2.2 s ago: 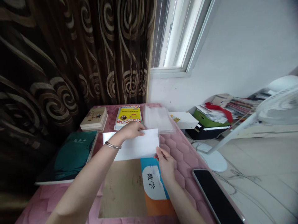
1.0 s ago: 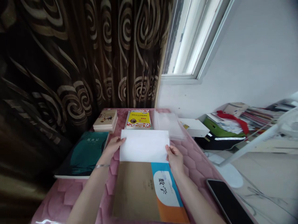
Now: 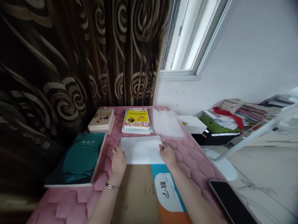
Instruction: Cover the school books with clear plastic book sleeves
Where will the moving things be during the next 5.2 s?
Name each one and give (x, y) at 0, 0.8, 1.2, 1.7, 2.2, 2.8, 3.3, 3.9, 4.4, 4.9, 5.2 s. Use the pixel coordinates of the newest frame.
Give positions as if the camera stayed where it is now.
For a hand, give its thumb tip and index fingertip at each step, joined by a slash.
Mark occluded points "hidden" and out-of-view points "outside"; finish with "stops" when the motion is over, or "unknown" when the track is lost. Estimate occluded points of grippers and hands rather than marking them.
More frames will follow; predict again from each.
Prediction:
blue math textbook: (144, 175) (145, 176) (143, 176) (146, 176) (144, 176) (144, 175) (142, 175) (143, 173) (144, 172) (140, 171) (140, 172)
clear plastic book sleeve: (142, 150) (142, 148) (141, 149) (141, 149) (145, 148) (147, 147) (143, 147) (144, 147) (143, 149) (140, 149) (140, 148)
left hand: (121, 152)/(119, 146) (141, 155)/(138, 146) (132, 155)/(129, 146) (132, 155)/(129, 146) (131, 156)/(127, 148) (131, 155)/(126, 148) (133, 150)/(132, 141) (135, 147)/(129, 138) (135, 147)/(128, 138) (162, 151)/(158, 143) (162, 151)/(159, 143)
right hand: (161, 145)/(162, 147) (149, 158)/(146, 151) (155, 167)/(158, 157) (144, 154)/(141, 152) (127, 145)/(121, 142) (127, 142)/(122, 138) (137, 150)/(137, 143) (135, 141)/(138, 136) (151, 140)/(154, 135) (165, 145)/(157, 142) (165, 145)/(159, 141)

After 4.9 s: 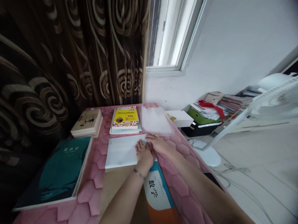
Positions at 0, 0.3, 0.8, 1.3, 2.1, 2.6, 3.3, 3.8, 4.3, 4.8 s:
blue math textbook: (129, 174) (129, 175) (135, 176) (134, 176) (134, 190) (137, 196) (136, 196) (134, 189) (127, 167) (128, 167)
clear plastic book sleeve: (129, 151) (129, 150) (129, 150) (131, 148) (132, 156) (137, 203) (136, 199) (135, 192) (129, 167) (130, 166)
left hand: (151, 150)/(147, 143) (151, 151)/(148, 143) (141, 149)/(141, 146) unknown
right hand: (154, 144)/(146, 141) (153, 144)/(148, 141) (150, 135)/(150, 140) (144, 136)/(146, 137) (161, 148)/(163, 148) (177, 207)/(170, 211) (170, 215)/(171, 215) (167, 179)/(165, 179) (144, 154)/(143, 153) (144, 158)/(141, 152)

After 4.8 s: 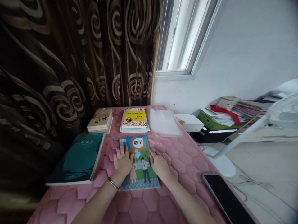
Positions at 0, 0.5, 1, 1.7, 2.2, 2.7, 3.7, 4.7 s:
left hand: (131, 154)/(126, 145) (157, 163)/(151, 151) (169, 184)/(158, 165) (167, 184)/(161, 170) (163, 185)/(160, 170) (165, 186)/(161, 170) (130, 165)/(128, 153) (157, 176)/(149, 161)
right hand: (152, 155)/(149, 149) (152, 150)/(149, 148) (148, 141)/(146, 137) (147, 146)/(151, 150) (152, 149)/(154, 153) (147, 151)/(148, 152) (144, 155)/(141, 146) (149, 159)/(155, 164)

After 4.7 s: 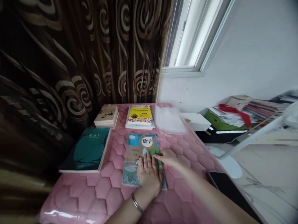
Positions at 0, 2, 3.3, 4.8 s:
blue math textbook: (142, 159) (146, 161) (148, 164) (148, 163)
clear plastic book sleeve: (143, 159) (146, 152) (148, 158) (148, 133)
left hand: (162, 170)/(154, 156) (130, 142)/(128, 137) (134, 166)/(137, 154) (127, 134)/(126, 137)
right hand: (154, 154)/(160, 159) (148, 181)/(145, 177) (162, 184)/(154, 179) (171, 127)/(170, 129)

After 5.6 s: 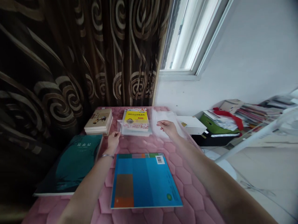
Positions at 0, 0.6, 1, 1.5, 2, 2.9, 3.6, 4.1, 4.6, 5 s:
blue math textbook: (144, 179) (144, 179) (146, 178) (144, 178) (144, 178) (144, 178) (144, 177) (147, 192) (145, 190) (144, 188)
clear plastic book sleeve: (140, 136) (142, 139) (141, 148) stops
left hand: (121, 132)/(120, 135) (120, 135)/(120, 135) (121, 170)/(123, 166) (118, 203)/(125, 189) (119, 203)/(125, 190) (138, 206)/(143, 198) (147, 203)/(151, 191) (130, 205)/(124, 199) (123, 163)/(120, 165) (115, 151)/(116, 151)
right hand: (157, 122)/(157, 124) (161, 126)/(160, 125) (174, 181)/(168, 174) (173, 206)/(165, 194) (172, 205)/(165, 194) (174, 176)/(170, 175) (174, 173)/(171, 171) (180, 178)/(177, 179) (150, 167)/(145, 160) (128, 166)/(126, 160)

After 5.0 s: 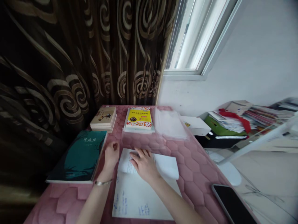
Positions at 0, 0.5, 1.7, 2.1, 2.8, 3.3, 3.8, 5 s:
blue math textbook: (146, 182) (146, 185) (144, 180) (144, 179) (146, 175) (147, 175) (147, 172) (147, 171)
clear plastic book sleeve: (143, 142) (145, 144) (138, 137) (137, 139) (142, 138) (143, 137) (145, 134) (144, 133)
left hand: (119, 146)/(120, 147) (126, 131)/(124, 131) (121, 141)/(122, 137) (127, 148)/(125, 138) (129, 147)/(124, 135) (129, 147)/(124, 136) (127, 145)/(123, 137) (125, 143)/(123, 138)
right hand: (131, 160)/(129, 155) (130, 166)/(128, 162) (135, 148)/(137, 152) (135, 147)/(136, 150) (168, 140)/(169, 140) (164, 142)/(165, 140) (170, 142)/(172, 139) (168, 144)/(168, 149)

